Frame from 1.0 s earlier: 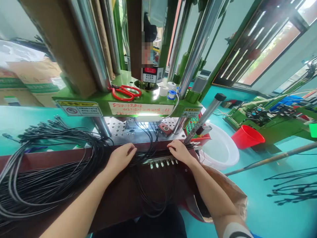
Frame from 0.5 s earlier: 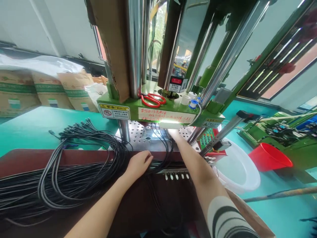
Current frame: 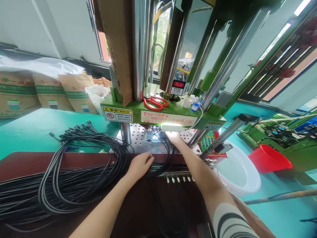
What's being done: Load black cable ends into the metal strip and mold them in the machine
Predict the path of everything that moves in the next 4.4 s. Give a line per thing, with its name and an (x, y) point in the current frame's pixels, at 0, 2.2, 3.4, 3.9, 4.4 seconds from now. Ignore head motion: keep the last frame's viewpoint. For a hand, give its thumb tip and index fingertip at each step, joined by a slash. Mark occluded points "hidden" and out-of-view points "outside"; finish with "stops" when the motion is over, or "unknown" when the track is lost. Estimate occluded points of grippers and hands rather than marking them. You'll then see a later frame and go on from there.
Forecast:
bunch of black cables: (168, 149) (176, 152) (67, 149) hidden hidden
bunch of black cables: (174, 202) (174, 202) (174, 202) (174, 202) (182, 212)
left hand: (153, 158)/(152, 161) (177, 140)/(182, 142) (84, 130)/(76, 134) (119, 159)/(118, 156) outside/(182, 217)

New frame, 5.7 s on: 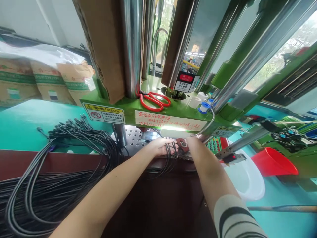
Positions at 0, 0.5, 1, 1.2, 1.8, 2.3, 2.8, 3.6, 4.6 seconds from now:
single black cable with metal tip: hidden hidden (205, 189) (205, 202) (207, 203) (201, 201) (201, 195) hidden hidden

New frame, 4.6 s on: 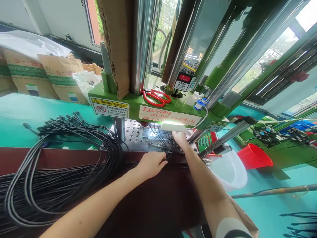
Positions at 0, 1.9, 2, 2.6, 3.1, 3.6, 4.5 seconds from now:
left hand: (166, 161)/(163, 162) (148, 130)/(150, 126) (150, 129)/(151, 127) (154, 131)/(154, 131) (155, 130)/(155, 130) (156, 127)/(156, 128) (162, 129)/(159, 127)

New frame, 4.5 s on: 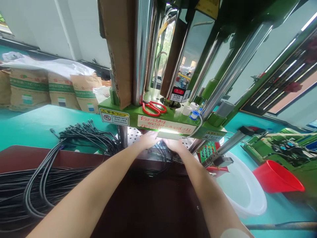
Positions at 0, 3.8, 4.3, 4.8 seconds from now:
bunch of black cables: (164, 153) (162, 162) stops

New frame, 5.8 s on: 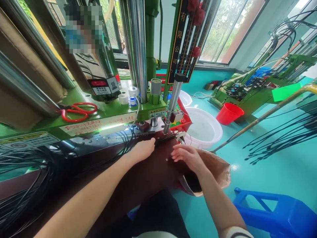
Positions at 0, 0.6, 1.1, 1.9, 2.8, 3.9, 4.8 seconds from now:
slotted metal strip: hidden hidden hidden hidden (146, 145) (157, 150) (153, 149)
bunch of black cables: (161, 139) (161, 141) (151, 189) (151, 183) (141, 174) (148, 174) (141, 172)
left hand: (154, 146)/(153, 146) (155, 145)/(155, 147) (144, 231)/(149, 213) (156, 164)/(159, 171) (140, 157)/(145, 161) (156, 158)/(154, 165) (146, 155)/(147, 160)
right hand: (178, 147)/(174, 145) (170, 134)/(171, 133) (145, 196)/(140, 198) (141, 166)/(129, 163) (157, 152)/(155, 152) (163, 158)/(159, 150) (161, 160)/(157, 151)

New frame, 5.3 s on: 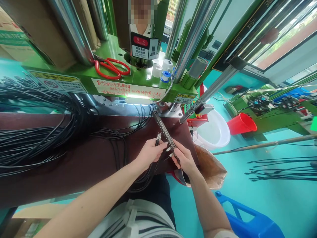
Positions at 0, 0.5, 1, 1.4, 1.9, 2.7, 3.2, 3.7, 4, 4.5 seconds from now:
slotted metal strip: (166, 134) (165, 135) (165, 134) (165, 137) (163, 135) (161, 136) (162, 136) (161, 136) (160, 137) (156, 139)
bunch of black cables: (155, 153) (155, 154) (147, 151) (153, 154) (152, 154) (151, 155) (152, 159) (151, 160) stops
left hand: (169, 143)/(162, 147) (169, 143)/(161, 146) (151, 132)/(152, 136) (162, 141)/(158, 145) (163, 139)/(157, 144) (160, 139)/(156, 144) (155, 135)/(153, 142) (154, 135)/(152, 143) (148, 134)/(143, 142) (149, 137)/(145, 144)
right hand: (175, 148)/(170, 139) (174, 148)/(168, 139) (174, 148)/(169, 139) (175, 149)/(169, 140) (174, 150)/(168, 141) (172, 151)/(167, 141) (174, 150)/(168, 141) (172, 151)/(167, 142) (173, 151)/(167, 142) (170, 153)/(164, 143)

